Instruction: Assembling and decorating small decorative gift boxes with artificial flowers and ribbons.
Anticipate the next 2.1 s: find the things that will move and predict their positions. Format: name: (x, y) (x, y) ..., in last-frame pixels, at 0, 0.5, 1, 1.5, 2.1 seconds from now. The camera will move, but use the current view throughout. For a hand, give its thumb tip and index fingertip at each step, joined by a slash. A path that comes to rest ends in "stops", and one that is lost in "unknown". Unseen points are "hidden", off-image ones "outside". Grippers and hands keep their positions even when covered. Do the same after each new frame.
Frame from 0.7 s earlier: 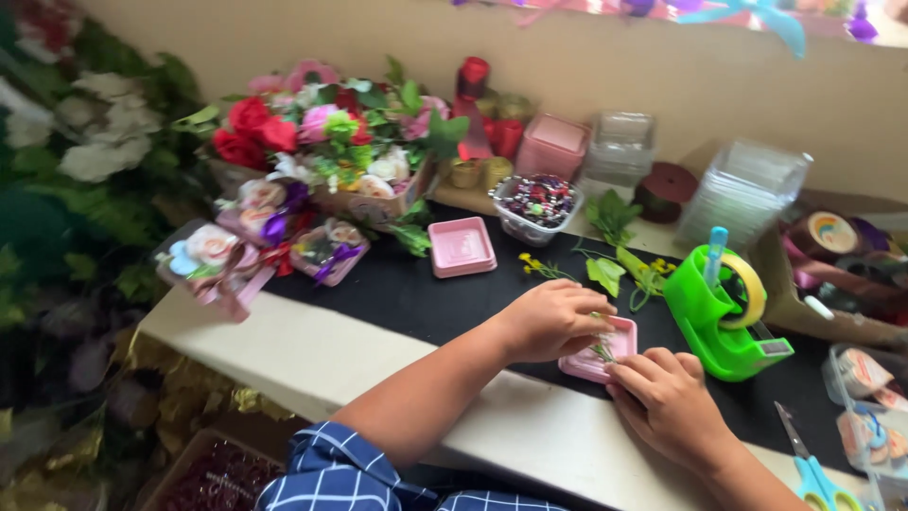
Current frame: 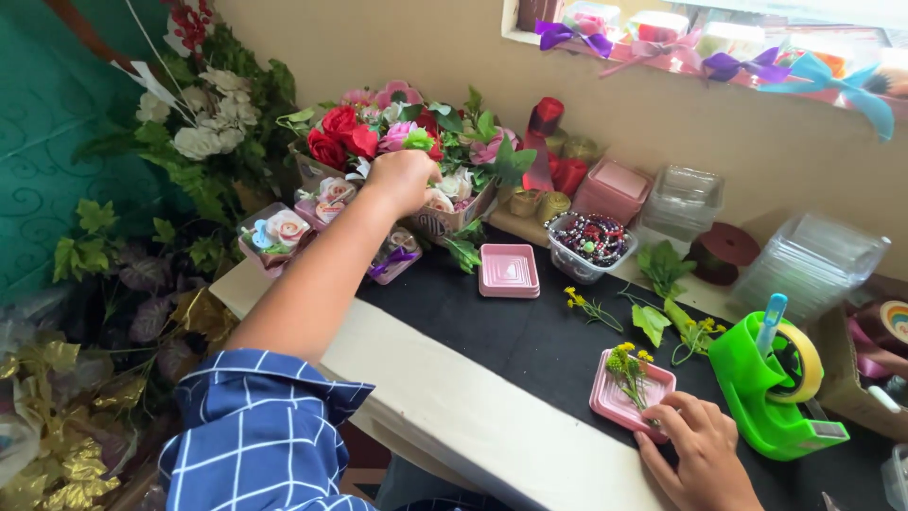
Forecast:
yellow-orange artificial flower: hidden (418, 186) (423, 176) (513, 185) (677, 406)
left hand: (431, 190)/(440, 181) (413, 178)/(422, 169) (408, 180)/(411, 173) (509, 195)/(509, 175) (664, 411)/(685, 407)
right hand: (638, 442)/(646, 420) (640, 443)/(646, 419) (641, 442)/(647, 418) (656, 438)/(675, 404) (696, 432)/(707, 400)

